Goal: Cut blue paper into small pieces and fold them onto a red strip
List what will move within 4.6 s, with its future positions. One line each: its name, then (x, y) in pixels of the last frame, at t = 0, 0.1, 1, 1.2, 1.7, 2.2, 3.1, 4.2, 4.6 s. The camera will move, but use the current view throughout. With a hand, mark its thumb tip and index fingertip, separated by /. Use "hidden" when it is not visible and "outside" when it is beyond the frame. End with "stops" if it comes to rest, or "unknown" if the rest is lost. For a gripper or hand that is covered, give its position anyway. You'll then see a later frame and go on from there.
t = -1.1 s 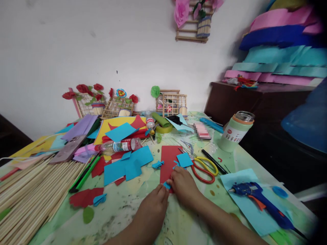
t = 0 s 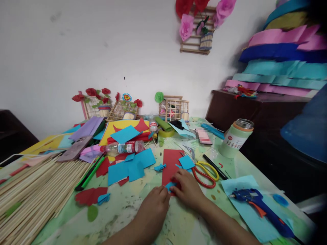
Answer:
left hand: (166, 201)/(170, 197) (166, 201)/(171, 196) (165, 194)/(164, 182) (165, 193)/(165, 194) (165, 189)/(164, 194) (165, 196)/(167, 197) (165, 195)/(167, 197) (165, 197)/(167, 199) (166, 194)/(168, 193)
right hand: (173, 184)/(173, 181) (172, 187)/(171, 183) (170, 188)/(169, 189) (169, 191)/(169, 193) (170, 188)/(171, 195) (170, 189)/(172, 192) (171, 187)/(171, 189) (175, 184)/(172, 182) (170, 186)/(169, 190)

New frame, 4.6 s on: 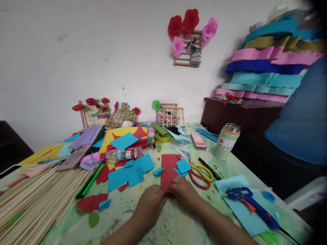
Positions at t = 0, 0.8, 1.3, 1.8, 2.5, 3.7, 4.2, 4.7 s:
small folded blue paper piece: (168, 194) (158, 181) (153, 176) (151, 174) (164, 160) (170, 168) stops
scissors with red and yellow handles: (194, 169) (194, 169) (193, 168) (192, 165) (181, 185) stops
left hand: (165, 197)/(167, 196) (159, 182)/(158, 187) (156, 177)/(154, 181) (153, 175)/(151, 179) (165, 160)/(163, 163) (173, 170)/(173, 171) (173, 170)/(172, 174) (172, 169)/(171, 174)
right hand: (168, 189)/(168, 194) (191, 177)/(186, 172) (198, 175)/(195, 169) (190, 167)/(192, 159) (176, 199)/(175, 174) (174, 197)/(178, 174) (175, 197)/(176, 176) (176, 195)/(176, 179)

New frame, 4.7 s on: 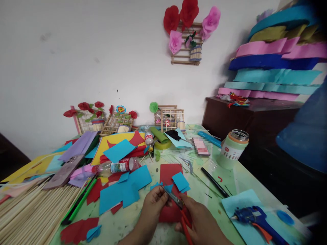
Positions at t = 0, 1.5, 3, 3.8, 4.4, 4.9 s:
small folded blue paper piece: (168, 190) (159, 185) stops
scissors with red and yellow handles: (182, 210) (182, 208) (182, 206) (182, 207) (184, 202) (182, 206)
left hand: (170, 192)/(169, 196) (163, 187)/(160, 187) (165, 193)/(163, 195) (165, 194)/(164, 196) (163, 187)/(160, 185) (165, 190)/(161, 187)
right hand: (176, 225)/(175, 200) (177, 221)/(176, 206) (181, 222)/(178, 194) (181, 222)/(176, 198) (182, 214)/(181, 192) (183, 219)/(180, 193)

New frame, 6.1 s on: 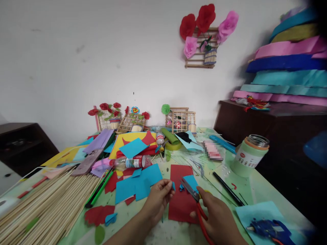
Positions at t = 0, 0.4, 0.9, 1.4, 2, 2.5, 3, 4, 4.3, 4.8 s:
small folded blue paper piece: (173, 186) (176, 187) (173, 187) (174, 190) (175, 191) (179, 190) hidden hidden (109, 219) (112, 217)
scissors with red and yellow handles: (198, 201) (196, 208) (195, 206) (194, 207) (195, 208) (196, 208) (196, 203) (194, 205) stops
left hand: (174, 181)/(172, 184) (175, 188)/(172, 186) (179, 192)/(174, 189) (180, 194)/(176, 189) (181, 194)/(178, 190) (182, 195)/(178, 192) (167, 216)/(171, 216) (103, 199)/(110, 194) (108, 217)/(115, 214) (123, 202)/(126, 201)
right hand: (194, 210)/(196, 187) (193, 217)/(192, 193) (195, 217)/(192, 192) (191, 219)/(191, 193) (191, 221)/(190, 194) (192, 218)/(189, 198) (194, 206)/(195, 192) (195, 209)/(194, 200) (194, 210)/(193, 202) (193, 209)/(193, 194)

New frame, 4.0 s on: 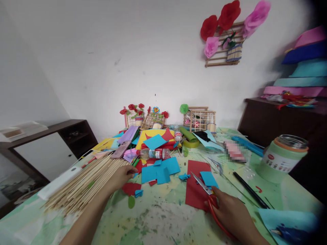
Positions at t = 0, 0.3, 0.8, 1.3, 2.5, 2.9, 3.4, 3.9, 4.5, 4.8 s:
scissors with red and yellow handles: (211, 195) (210, 195) (209, 194) (223, 183) (217, 190) stops
blue paper square: (208, 178) (208, 178) (208, 178) (210, 180) (187, 209) (189, 210) (192, 210) (207, 180) stops
blue paper square: (163, 176) (163, 176) (163, 176) (163, 176) (163, 176) (163, 176) (163, 176) (164, 176) (189, 204) (192, 208)
left hand: (134, 176)/(138, 174) (138, 190)/(143, 190) (148, 181)/(151, 182) (207, 186)/(208, 180) (178, 204)/(188, 208) (183, 210)/(191, 210) (190, 222)/(190, 219) (167, 182)/(167, 173) (187, 211)/(190, 215) (185, 212)/(189, 217)
right hand: (211, 199)/(211, 193) (211, 200)/(210, 194) (209, 199)/(210, 187) (222, 187)/(225, 176) (212, 204)/(207, 188) (198, 210)/(196, 215) (199, 211)/(199, 218) (205, 199)/(201, 193) (194, 211)/(196, 216) (198, 217)/(202, 223)

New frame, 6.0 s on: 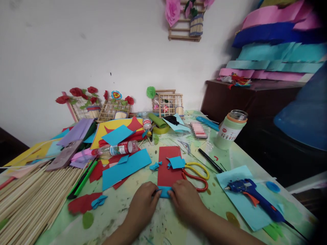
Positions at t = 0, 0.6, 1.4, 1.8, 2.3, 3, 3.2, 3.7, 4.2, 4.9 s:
left hand: (160, 190)/(158, 196) (159, 187)/(157, 194) (158, 188)/(157, 193) (158, 190)/(162, 187) (161, 208)/(165, 191) (159, 195)/(161, 189) (158, 192)/(160, 190) (163, 199)/(166, 194) (156, 191)/(157, 189) (150, 187)/(152, 185)
right hand: (171, 190)/(173, 193) (171, 187)/(173, 191) (170, 186)/(173, 189) (170, 187)/(172, 185) (166, 226)/(162, 188) (166, 213)/(167, 186) (169, 200)/(166, 186) (168, 197)/(163, 198) (177, 195)/(169, 193) (180, 192)/(170, 193)

